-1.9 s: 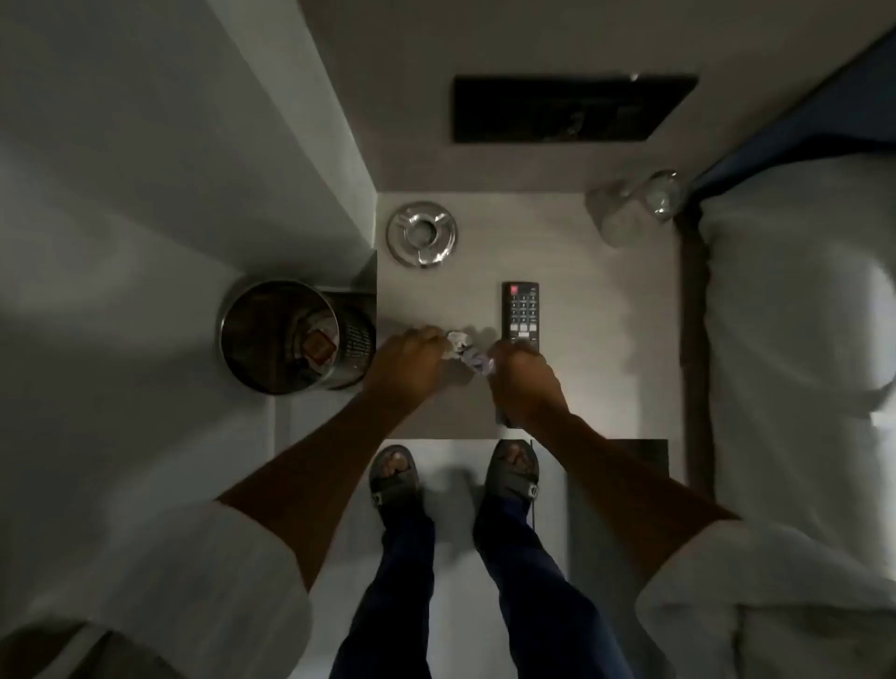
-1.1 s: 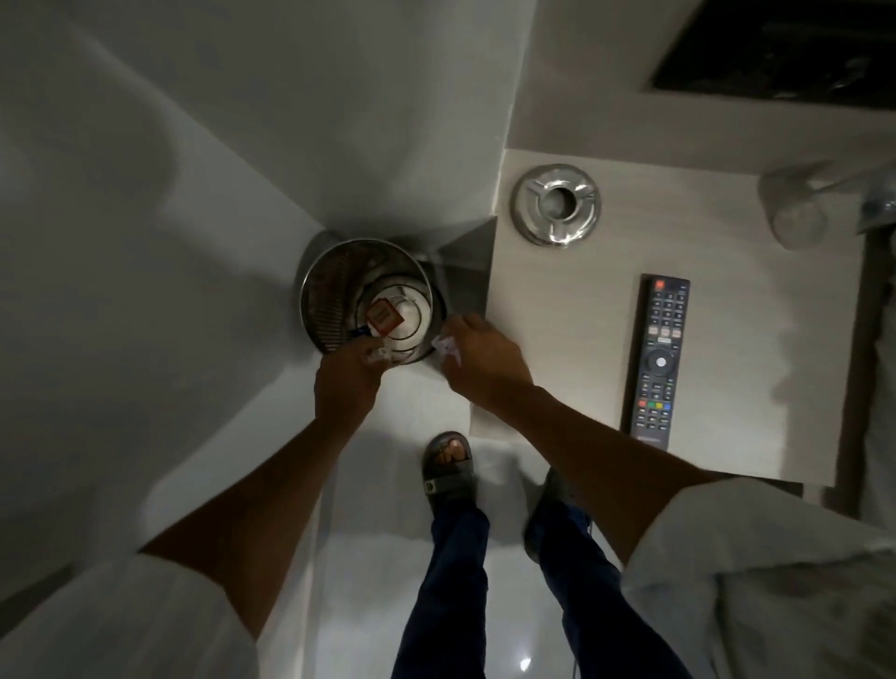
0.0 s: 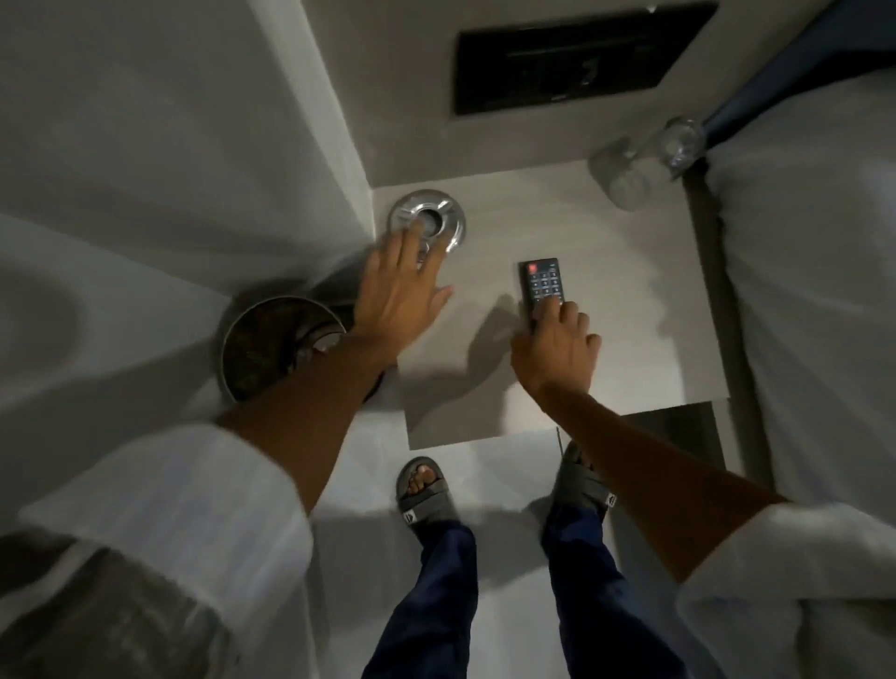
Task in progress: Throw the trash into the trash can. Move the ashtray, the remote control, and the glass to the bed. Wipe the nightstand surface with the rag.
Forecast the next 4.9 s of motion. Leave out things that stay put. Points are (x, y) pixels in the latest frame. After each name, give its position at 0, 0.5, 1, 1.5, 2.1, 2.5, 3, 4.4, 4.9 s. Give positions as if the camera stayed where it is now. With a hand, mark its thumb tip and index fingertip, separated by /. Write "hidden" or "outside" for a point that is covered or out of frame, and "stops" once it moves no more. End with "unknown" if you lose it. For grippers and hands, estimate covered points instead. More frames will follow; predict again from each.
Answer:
round metal ashtray: (427, 223) (464, 257) (800, 378) outside outside stops
black remote control: (546, 311) (575, 349) outside outside outside outside outside hidden hidden
clear drinking glass: (655, 164) (655, 164) (655, 164) (655, 164) (655, 164) (663, 168) outside hidden hidden
left hand: (450, 286)/(438, 232) (490, 279)/(462, 223) (854, 431)/(830, 344) outside (729, 236)/(735, 170) (690, 186)/(678, 133) outside/(839, 272) (471, 646)/(466, 589) outside
right hand: (525, 326)/(541, 310) (556, 358)/(588, 335) outside outside (838, 298)/(845, 254) (757, 294)/(756, 250) outside (589, 626)/(581, 552) outside

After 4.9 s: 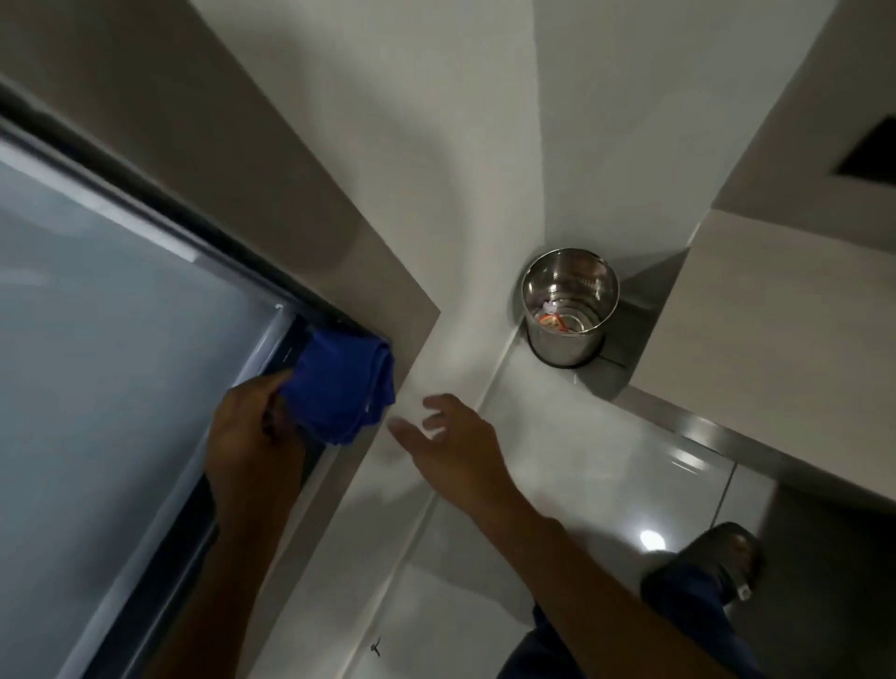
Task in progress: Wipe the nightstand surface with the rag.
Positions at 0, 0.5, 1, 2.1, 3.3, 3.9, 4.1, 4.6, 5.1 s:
blue rag: (339, 384) (413, 395) (814, 452) (835, 378) (789, 335) outside (819, 313) outside (804, 251)
left hand: (277, 408)/(284, 388) (378, 399)/(378, 380) (747, 458)/(754, 437) (720, 374)/(728, 340) (717, 375)/(720, 336) stops
right hand: (388, 417)/(418, 400) (421, 386)/(433, 384) (808, 453)/(847, 440) (792, 366)/(840, 353) (743, 337)/(777, 313) (862, 329)/outside (763, 325)/(800, 299) outside (758, 253)/(793, 232)

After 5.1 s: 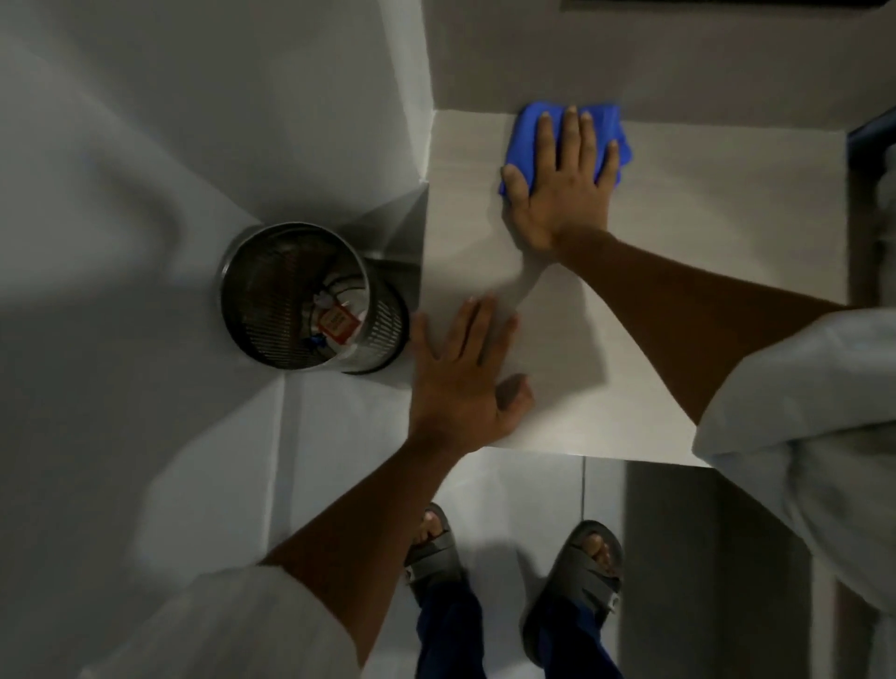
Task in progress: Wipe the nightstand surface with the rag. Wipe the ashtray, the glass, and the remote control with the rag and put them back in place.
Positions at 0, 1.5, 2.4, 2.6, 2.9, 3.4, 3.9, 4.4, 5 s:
round metal ashtray: hidden hidden outside outside outside (892, 582) (632, 432) (502, 204) (487, 160)
blue rag: (566, 148) (593, 500) outside outside outside outside (770, 462) (615, 349) (752, 391)
left hand: (515, 379)/(502, 314) (606, 494)/(581, 487) outside outside outside (846, 545)/(883, 505) (584, 419)/(586, 377) (469, 223)/(481, 198) (517, 227)/(487, 178)
right hand: (511, 167)/(547, 119) (620, 513)/(641, 444) outside outside outside outside (743, 527)/(716, 406) (646, 408)/(624, 309) (764, 456)/(773, 356)

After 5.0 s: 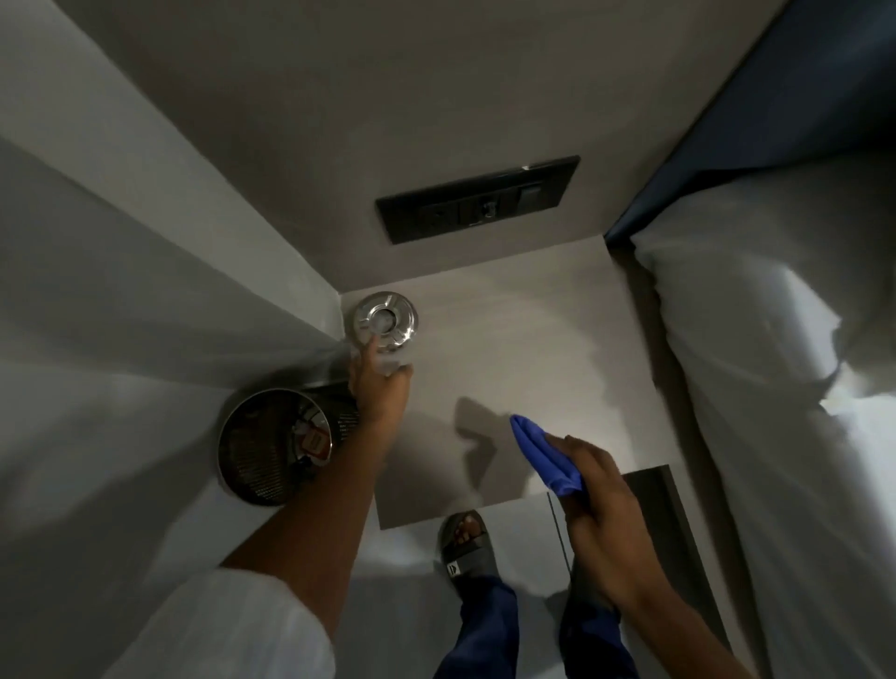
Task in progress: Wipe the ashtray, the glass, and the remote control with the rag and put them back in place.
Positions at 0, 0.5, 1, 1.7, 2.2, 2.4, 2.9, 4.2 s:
clear drinking glass: outside outside outside (790, 502) (610, 466) (563, 446) (497, 405) (579, 273)
blue rag: (546, 456) (795, 524) outside outside (752, 485) (684, 467) (622, 458) (736, 336)
left hand: (412, 369)/(385, 340) (764, 514)/(737, 472) outside outside/(869, 474) (658, 445)/(667, 446) (581, 427)/(579, 419) (488, 379)/(521, 396) (587, 247)/(578, 258)
right hand: (566, 491)/(546, 436) (806, 512)/(835, 498) outside outside (737, 528)/(747, 458) (684, 483)/(677, 411) (618, 509)/(615, 429) (737, 332)/(730, 312)

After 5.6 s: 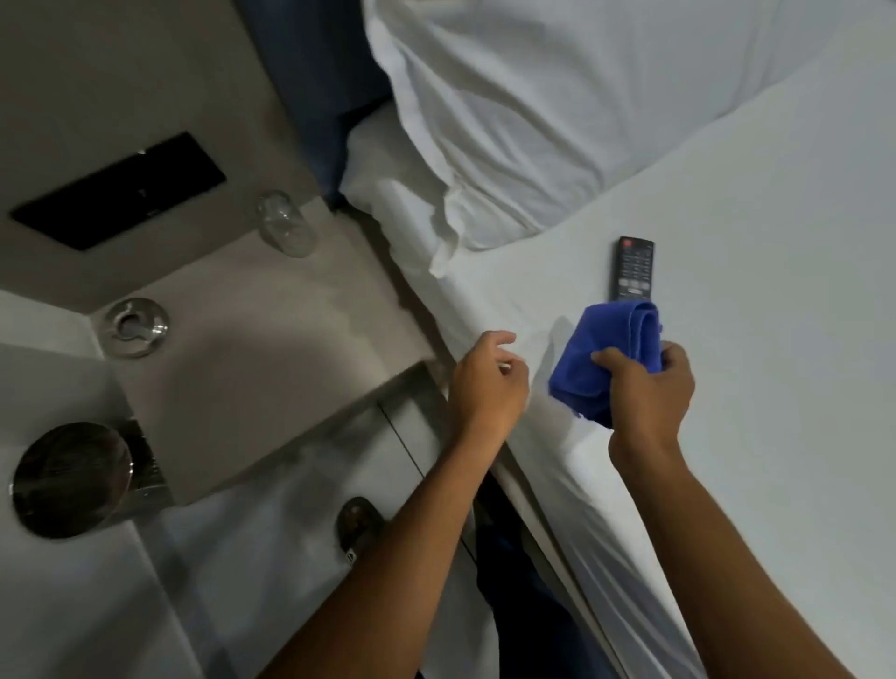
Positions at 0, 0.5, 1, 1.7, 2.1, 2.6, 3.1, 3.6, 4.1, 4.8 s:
black remote control: (634, 280) (633, 311) (458, 386) (155, 433) (152, 452) (159, 348) (250, 357) (267, 356) (270, 349) (270, 349)
blue rag: (606, 357) (751, 333) (472, 300) (195, 533) (103, 353) (167, 370) (334, 349) (359, 336) (138, 454) outside
left hand: (514, 361)/(512, 337) (626, 371)/(601, 338) (437, 387)/(458, 362) (147, 458)/(189, 437) (162, 462)/(142, 421) (142, 366)/(175, 340) (269, 355)/(247, 368) (287, 352)/(242, 370) (78, 505)/(119, 480) outside
right hand: (599, 355)/(630, 350) (736, 351)/(769, 333) (478, 353)/(455, 288) (219, 550)/(167, 533) (122, 371)/(92, 329) (197, 404)/(153, 362) (332, 341)/(325, 332) (360, 328)/(361, 327) (169, 420)/(190, 408) outside

